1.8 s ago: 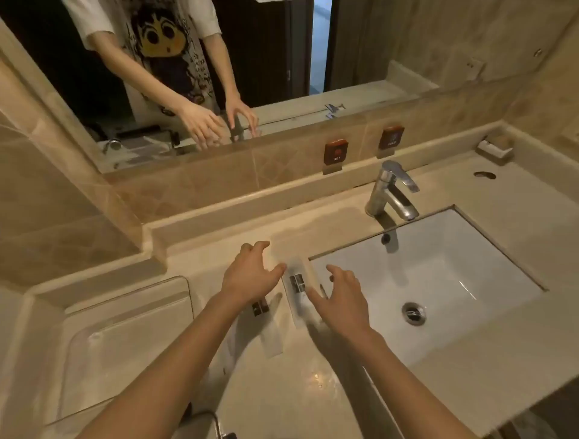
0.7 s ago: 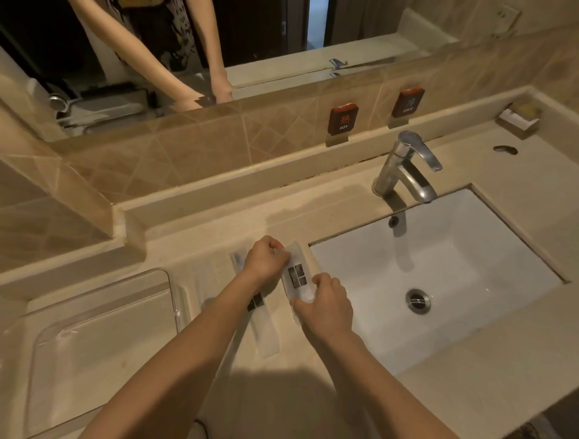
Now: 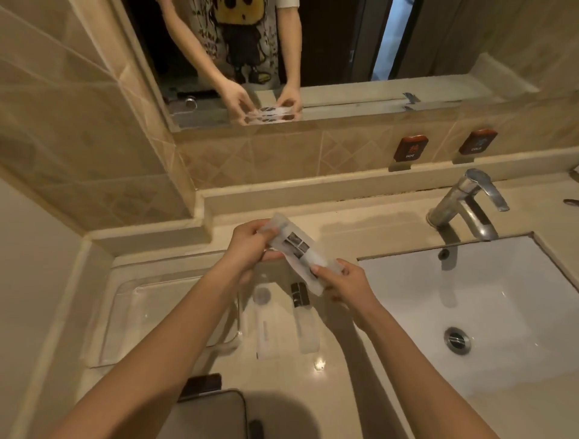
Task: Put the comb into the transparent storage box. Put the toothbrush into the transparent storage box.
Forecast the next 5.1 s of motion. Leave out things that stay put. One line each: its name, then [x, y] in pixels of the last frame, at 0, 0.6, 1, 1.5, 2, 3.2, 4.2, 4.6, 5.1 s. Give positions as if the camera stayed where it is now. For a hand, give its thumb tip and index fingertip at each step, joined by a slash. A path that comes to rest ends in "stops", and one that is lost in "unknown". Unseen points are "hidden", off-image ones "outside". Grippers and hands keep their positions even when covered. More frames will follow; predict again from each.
comb in frosted packet: [301, 251] [183, 264] [173, 289] [173, 293] [174, 294] [169, 293] stops
left hand: [276, 231]/[281, 227] [155, 261]/[161, 260] [141, 291]/[148, 269] [137, 314]/[145, 281] [138, 315]/[151, 290] [154, 280]/[144, 270] [285, 248]/[285, 232] [296, 274]/[312, 261] [288, 285]/[300, 272]
right hand: [312, 269]/[317, 273] [223, 262]/[218, 268] [208, 276]/[205, 287] [204, 289]/[200, 292] [213, 279]/[208, 276] [193, 278]/[201, 274] [314, 293]/[322, 290] [304, 311]/[322, 306] [299, 312]/[311, 312]

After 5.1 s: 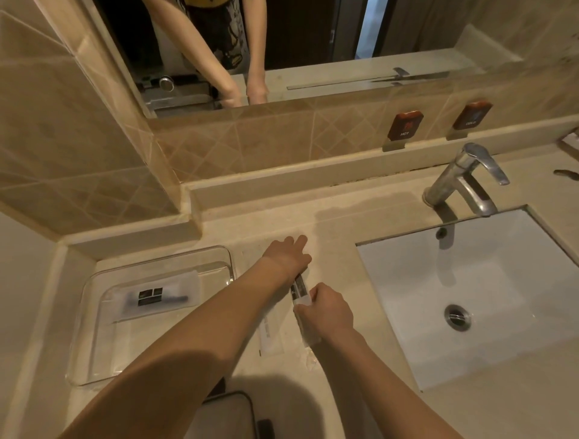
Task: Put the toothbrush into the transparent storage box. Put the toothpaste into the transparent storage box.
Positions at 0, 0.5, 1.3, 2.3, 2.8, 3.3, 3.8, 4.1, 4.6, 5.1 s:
toothbrush in long frosted packet: [299, 290] [300, 290] [214, 258] [177, 325] [177, 319] stops
small toothpaste in white packet: [267, 324] [267, 324] [267, 324] [267, 324] [267, 324] [267, 324] [267, 324] [267, 324] [267, 324] [264, 310]
left hand: [285, 277]/[296, 262] [288, 277]/[295, 272] [186, 247]/[196, 249] [150, 319]/[156, 325] [144, 309]/[149, 312] [143, 301]/[150, 303] [174, 268]/[174, 268] [221, 249]/[220, 246] [262, 267]/[267, 255] [257, 281]/[266, 278]
right hand: [299, 304]/[311, 302] [310, 298]/[313, 304] [236, 259]/[238, 258] [195, 311]/[191, 313] [195, 302]/[193, 302] [192, 296]/[190, 292] [197, 267]/[191, 262] [255, 263]/[253, 257] [273, 314]/[285, 306] [262, 322]/[283, 319]

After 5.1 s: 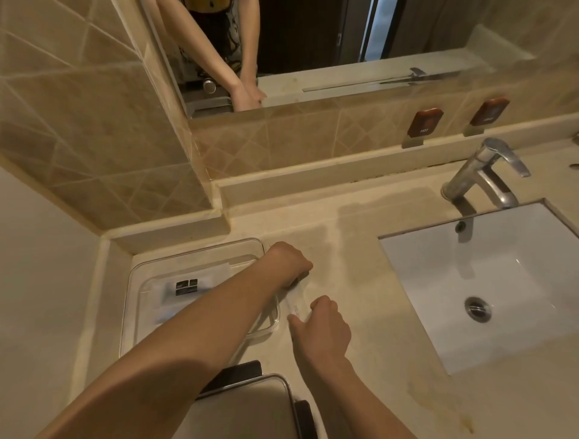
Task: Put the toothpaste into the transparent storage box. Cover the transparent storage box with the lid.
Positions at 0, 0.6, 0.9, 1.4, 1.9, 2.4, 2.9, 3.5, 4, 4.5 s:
small toothpaste in white packet: [296, 299] [300, 291] [306, 278] [297, 250] [227, 268] [218, 318] [219, 330] stops
left hand: [288, 272]/[295, 269] [287, 270]/[294, 270] [301, 252]/[299, 250] [276, 226]/[282, 226] [202, 258]/[203, 258] [187, 313]/[185, 319] [190, 331]/[190, 334] [189, 315]/[190, 319] [170, 317]/[175, 318] outside
right hand: [294, 311]/[313, 308] [306, 307]/[311, 308] [318, 293]/[318, 298] [314, 263]/[316, 266] [253, 271]/[250, 268] [237, 301]/[235, 303] [235, 315]/[232, 315] [236, 306]/[232, 305] [215, 314]/[215, 313] [248, 366]/[242, 375]

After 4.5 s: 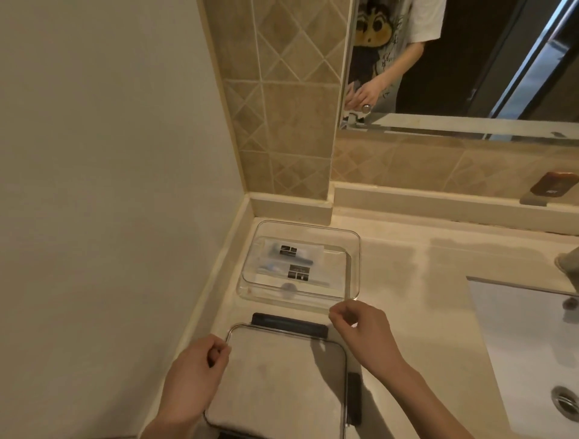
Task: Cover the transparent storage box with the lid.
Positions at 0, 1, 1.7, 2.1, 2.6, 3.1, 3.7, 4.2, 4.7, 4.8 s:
clear lid with black latches: [280, 384] [277, 386] [298, 335] [299, 293] [305, 261] [306, 263] [307, 266] stops
left hand: [228, 352]/[228, 358] [205, 401]/[205, 411] [200, 359]/[205, 346] [169, 283]/[225, 282] [239, 263]/[247, 252] [244, 241]/[249, 248] [250, 242]/[252, 246] stops
right hand: [332, 313]/[326, 316] [341, 348]/[336, 344] [395, 332]/[383, 323] [413, 321]/[403, 309] [405, 266]/[398, 260] [363, 262]/[361, 275] [359, 258]/[355, 267] [359, 262]/[358, 264] [356, 265]/[354, 271] [357, 265]/[356, 275]

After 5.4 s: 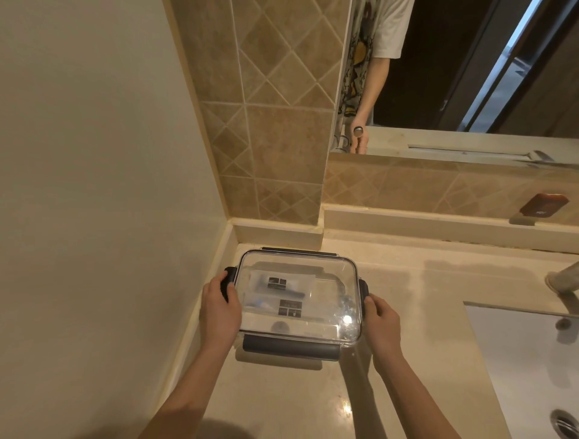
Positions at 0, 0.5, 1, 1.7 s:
left hand: [229, 284]/[226, 272] [231, 284]/[239, 285] [248, 270]/[241, 261] [308, 254]/[304, 250]
right hand: [368, 298]/[358, 297] [357, 296]/[347, 304] [341, 300]/[352, 282] [302, 353]/[297, 328]

